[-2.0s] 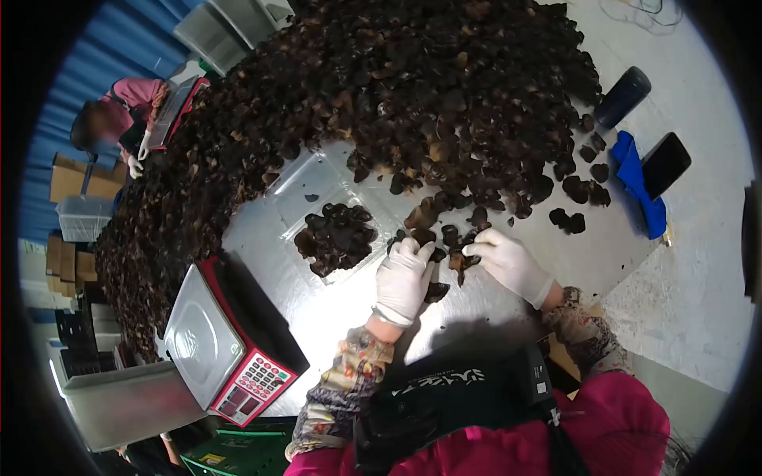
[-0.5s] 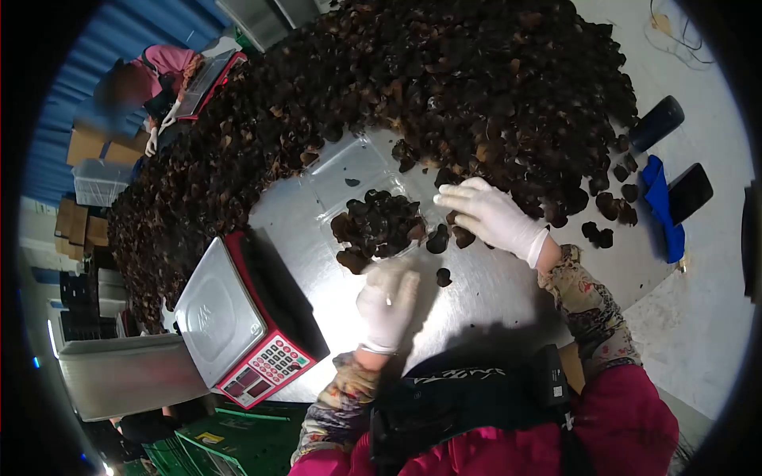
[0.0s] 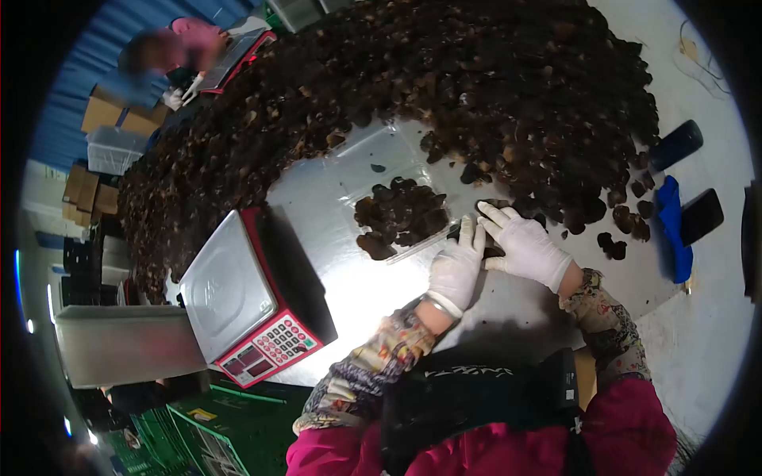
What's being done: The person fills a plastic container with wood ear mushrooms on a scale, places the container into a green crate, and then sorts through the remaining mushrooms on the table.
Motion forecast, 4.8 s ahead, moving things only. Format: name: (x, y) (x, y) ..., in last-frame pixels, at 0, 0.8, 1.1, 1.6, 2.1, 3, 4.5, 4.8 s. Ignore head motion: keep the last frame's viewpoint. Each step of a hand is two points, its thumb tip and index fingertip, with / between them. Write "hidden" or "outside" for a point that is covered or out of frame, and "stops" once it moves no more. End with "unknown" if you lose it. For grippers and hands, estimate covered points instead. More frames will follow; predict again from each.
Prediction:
clear plastic clamshell container: (391, 200) (388, 198) (385, 198) (395, 222) (220, 298) (212, 314) (401, 263) (406, 267)
left hand: (469, 260)/(471, 228) (342, 196)/(325, 185) (300, 196)/(314, 184) (363, 261)/(365, 250) (208, 339)/(212, 326) (219, 358)/(193, 350) (366, 298)/(367, 303) (360, 291)/(360, 295)
right hand: (488, 258)/(485, 223) (456, 212)/(450, 202) (450, 176)/(447, 182) (449, 240)/(445, 226) (255, 283)/(258, 274) (283, 312)/(271, 303) (434, 295)/(448, 258) (435, 297)/(447, 255)

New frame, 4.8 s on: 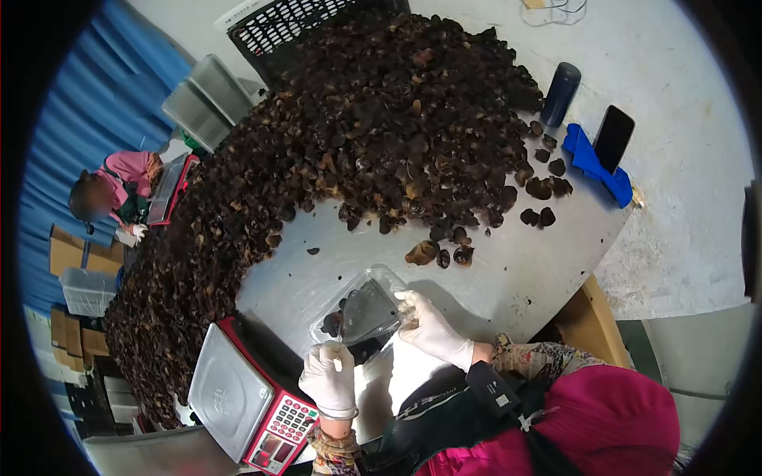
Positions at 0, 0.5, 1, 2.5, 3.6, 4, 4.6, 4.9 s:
clear plastic clamshell container: (363, 315) (348, 308) (348, 308) (348, 308) (348, 308) (348, 308) (364, 320) (364, 318)
left hand: (335, 348)/(335, 351) (268, 343)/(249, 333) (396, 358)/(393, 341) (388, 333)/(363, 305) (373, 342)/(367, 327) (337, 350)/(315, 338) (359, 369)/(335, 354) (358, 365)/(345, 350)
right hand: (401, 331)/(397, 293) (419, 273)/(414, 256) (425, 240)/(424, 238) (410, 297)/(407, 289) (424, 270)/(412, 260) (407, 262)/(399, 253) (419, 294)/(418, 287) (417, 309)/(408, 300)

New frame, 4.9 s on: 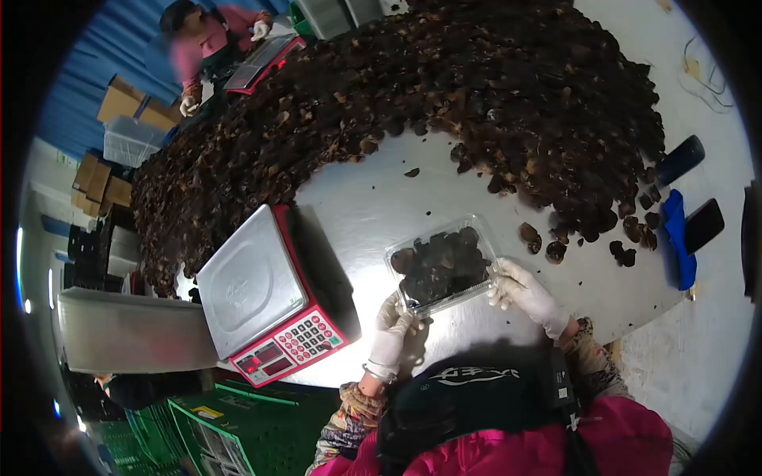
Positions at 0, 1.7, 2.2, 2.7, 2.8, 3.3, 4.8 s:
clear plastic clamshell container: (443, 265) outside hidden hidden hidden hidden hidden
small clump of wood ear mushroom: (530, 238) (530, 238) (530, 238) (530, 238) (499, 255) (478, 237) (489, 259)
left hand: (410, 310)/(401, 288) outside unknown
right hand: (497, 280)/(488, 267) (294, 365)/(280, 351) unknown

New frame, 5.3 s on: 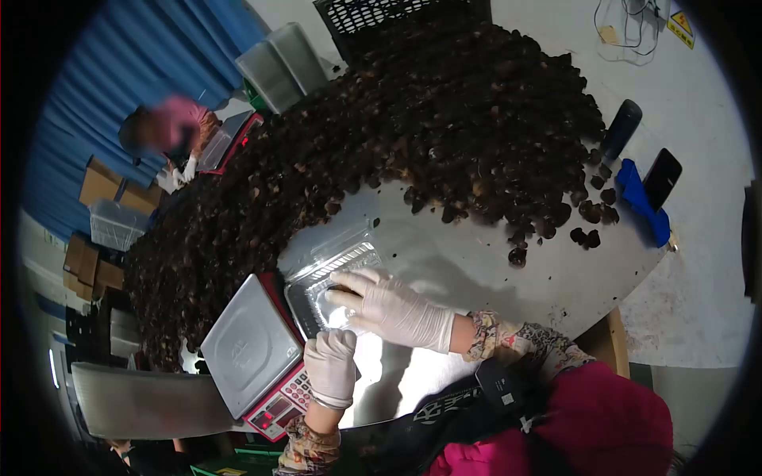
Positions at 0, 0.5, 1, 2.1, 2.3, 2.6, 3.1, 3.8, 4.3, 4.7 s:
clear plastic clamshell container: (333, 286) (244, 322) (257, 326) stops
large handful of wood ear mushrooms: hidden hidden hidden hidden hidden hidden (501, 237) (481, 243) (472, 248) (468, 250)
small clump of wood ear mushroom: (338, 289) (271, 352) (284, 360) stops
left hand: (341, 347)/(343, 342) (273, 373)/(271, 371) (292, 380)/(267, 370) (426, 332)/(419, 321) (443, 326)/(439, 315) (447, 312)/(436, 294) (422, 310)/(400, 286) (420, 309)/(400, 291) (426, 308)/(396, 291) (391, 330)/(378, 310)
right hand: (353, 308)/(337, 296) (325, 279)/(328, 250) (369, 198)/(381, 177) (478, 257)/(476, 232) (534, 255)/(524, 247) (588, 164)/(597, 158) (445, 321)/(442, 301) (438, 288)/(440, 257) (540, 224)/(551, 210) (432, 320)/(423, 304)

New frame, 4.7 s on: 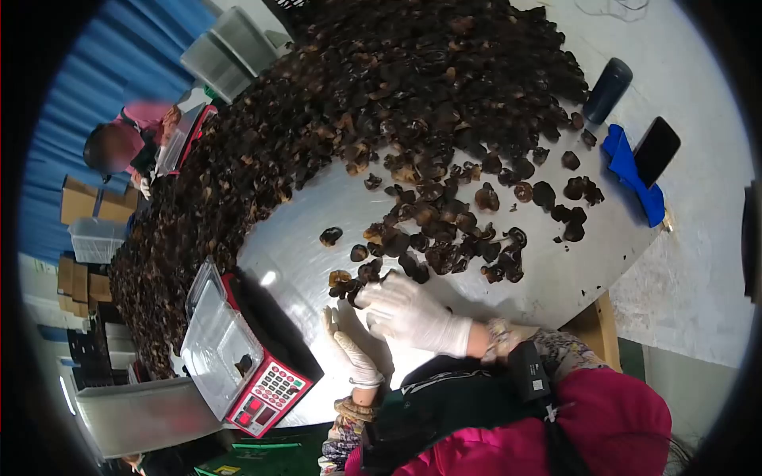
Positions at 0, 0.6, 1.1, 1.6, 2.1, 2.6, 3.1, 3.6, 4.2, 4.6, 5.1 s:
large handful of wood ear mushrooms: (419, 240) (380, 283) (373, 268) (383, 276) (367, 288) (374, 280) (364, 294) (364, 294) (364, 291) (370, 286) (369, 288)
wood ear mushroom piece: hidden hidden hidden hidden hidden (430, 284) (439, 299) (450, 315) hidden hidden hidden
left hand: (340, 332)/(329, 309) (335, 334)/(331, 309) (369, 336)/(362, 324) (379, 349)/(355, 328) (345, 344)/(324, 335) (384, 270)/(372, 259) (418, 320)/(419, 307) (426, 334)/(427, 325) (369, 313)/(363, 284) (373, 295)/(372, 284) (396, 298)/(377, 279)
right hand: (382, 321)/(371, 304) (370, 294)/(366, 265) (357, 321)/(354, 294) (334, 305)/(331, 279) (416, 252)/(401, 249) (493, 288)/(483, 281) (426, 311)/(429, 301) (440, 326)/(441, 324) (407, 305)/(405, 301) (415, 263)/(411, 256) (417, 277)/(414, 269)

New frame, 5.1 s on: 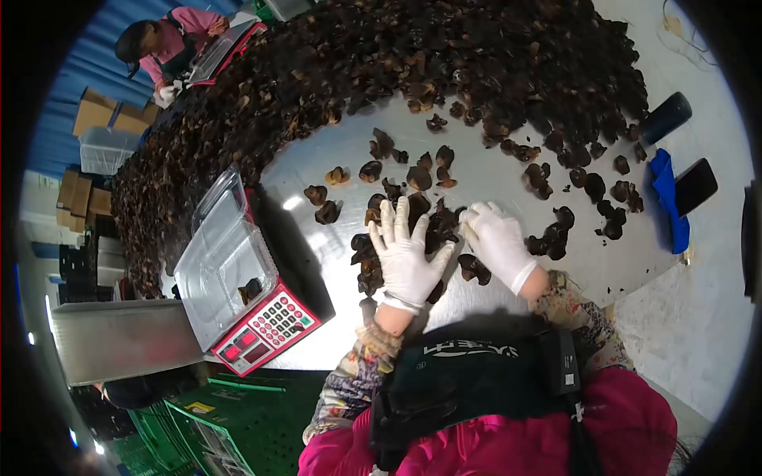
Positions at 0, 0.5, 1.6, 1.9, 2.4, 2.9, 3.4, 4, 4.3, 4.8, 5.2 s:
large handful of wood ear mushrooms: (414, 228) (411, 230) (396, 245) (394, 243) (396, 235) (392, 248) (390, 252) (397, 263) (392, 269) (399, 263) (386, 244)
left hand: (441, 246)/(426, 220) (417, 268)/(413, 229) (481, 311)/(484, 275) (441, 280)/(447, 257) (421, 285)/(419, 260) (394, 302)/(336, 272) (387, 297)/(311, 265) (406, 315)/(339, 263) (405, 315)/(348, 258) (409, 307)/(368, 253) (382, 262)/(349, 216)
right hand: (467, 228)/(465, 220) (474, 267)/(480, 234) (481, 255)/(486, 253) (519, 266)/(513, 253) (404, 186)/(405, 177) (364, 163)/(363, 150) (308, 203)/(301, 188) (351, 232)/(346, 201) (373, 296)/(368, 267) (393, 273)/(390, 229) (365, 218)/(354, 210)

